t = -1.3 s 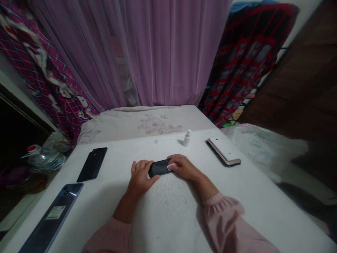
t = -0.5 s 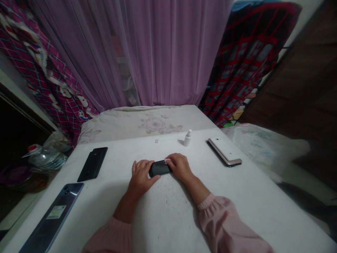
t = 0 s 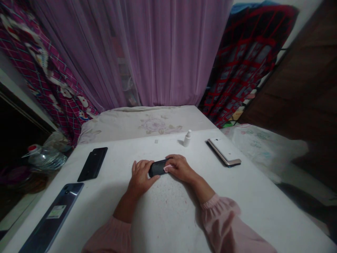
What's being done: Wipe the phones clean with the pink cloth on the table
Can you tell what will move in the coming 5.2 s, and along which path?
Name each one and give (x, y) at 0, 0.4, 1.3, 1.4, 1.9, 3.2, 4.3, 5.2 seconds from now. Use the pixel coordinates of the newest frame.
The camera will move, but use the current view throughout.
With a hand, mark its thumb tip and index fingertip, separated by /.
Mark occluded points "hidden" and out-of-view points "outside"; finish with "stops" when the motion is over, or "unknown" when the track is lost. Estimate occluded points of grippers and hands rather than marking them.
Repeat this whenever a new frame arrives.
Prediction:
small pink cloth: (167, 168) (164, 160) (164, 161) (164, 161) (168, 171) (163, 161) (166, 169) (168, 171)
right hand: (166, 168)/(165, 168) (164, 159)/(164, 160) (162, 160)/(162, 160) (163, 160)/(162, 161) (165, 174)/(164, 172) (162, 160)/(161, 162) (163, 169)/(163, 169) (164, 174)/(163, 172)

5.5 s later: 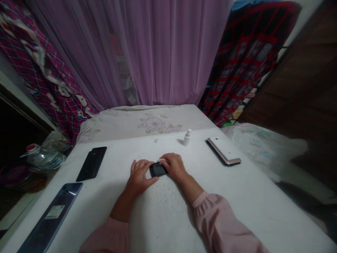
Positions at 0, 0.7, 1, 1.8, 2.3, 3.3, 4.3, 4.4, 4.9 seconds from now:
small pink cloth: (162, 161) (166, 168) (161, 161) (162, 161) (172, 169) (174, 165) (174, 162) (171, 158) (165, 160)
right hand: (160, 161)/(160, 162) (162, 170)/(162, 169) (160, 160)/(159, 160) (160, 160)/(160, 161) (168, 171)/(169, 171) (172, 166)/(171, 166) (171, 162)/(170, 163) (170, 159)/(169, 160) (164, 160)/(163, 161)

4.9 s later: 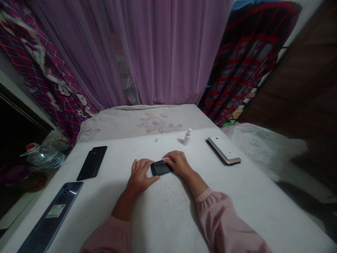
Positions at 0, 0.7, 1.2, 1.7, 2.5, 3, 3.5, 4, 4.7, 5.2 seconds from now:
small black phone: (162, 167) (163, 167) (164, 167) (164, 167) (165, 167) (163, 169) (164, 170) (166, 172) (168, 177) (167, 177)
small pink cloth: (165, 160) (170, 163) (177, 166) (172, 158) (173, 161) (174, 171) (164, 162) (167, 161) (171, 165) (173, 176)
left hand: (156, 176)/(154, 163) (156, 176)/(155, 164) (156, 175)/(154, 164) (156, 176)/(154, 164) (155, 175)/(155, 163) (156, 173)/(154, 160) (164, 182)/(155, 159) (167, 187)/(157, 160) (168, 197)/(161, 164) (168, 196)/(162, 164)
right hand: (165, 159)/(163, 160) (168, 163)/(167, 164) (174, 168)/(173, 167) (170, 157)/(169, 158) (171, 161)/(170, 162) (171, 174)/(172, 174) (162, 163)/(160, 163) (165, 161)/(163, 161) (170, 165)/(168, 166) (172, 175)/(171, 175)

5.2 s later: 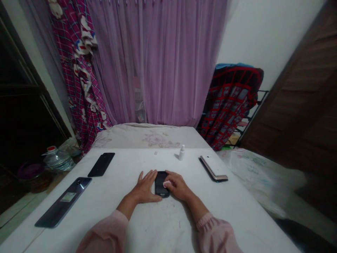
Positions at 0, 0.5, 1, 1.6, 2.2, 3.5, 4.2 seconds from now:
small pink cloth: (166, 183) (165, 167) (166, 177) (165, 170) (165, 172) (166, 171) (164, 167)
left hand: (160, 200)/(158, 172) (159, 193)/(159, 168) stops
right hand: (166, 182)/(165, 183) (164, 167)/(163, 168) (165, 176)/(164, 177) (164, 169)/(163, 171) (164, 172)/(163, 173) (164, 172)/(164, 172) (163, 166)/(162, 167)

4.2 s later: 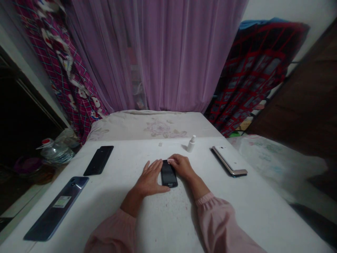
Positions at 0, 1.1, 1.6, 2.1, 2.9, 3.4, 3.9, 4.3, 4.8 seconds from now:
small pink cloth: (171, 161) (170, 161) (172, 169) (171, 165) (170, 160) (172, 169) (173, 171) (170, 161) (171, 164)
right hand: (169, 161)/(168, 161) (169, 160)/(168, 161) (170, 170)/(169, 169) unknown

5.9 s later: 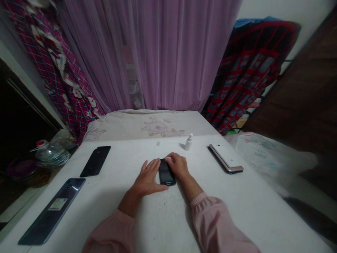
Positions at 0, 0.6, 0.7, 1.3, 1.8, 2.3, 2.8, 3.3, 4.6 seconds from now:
small pink cloth: (168, 158) (170, 167) (171, 171) (168, 164) (167, 159) (168, 162) (169, 166) (168, 158) (168, 160)
right hand: (166, 158)/(166, 159) (167, 169)/(167, 168) (168, 173)/(168, 171) (166, 164)/(165, 164) (166, 159)/(165, 160) unknown

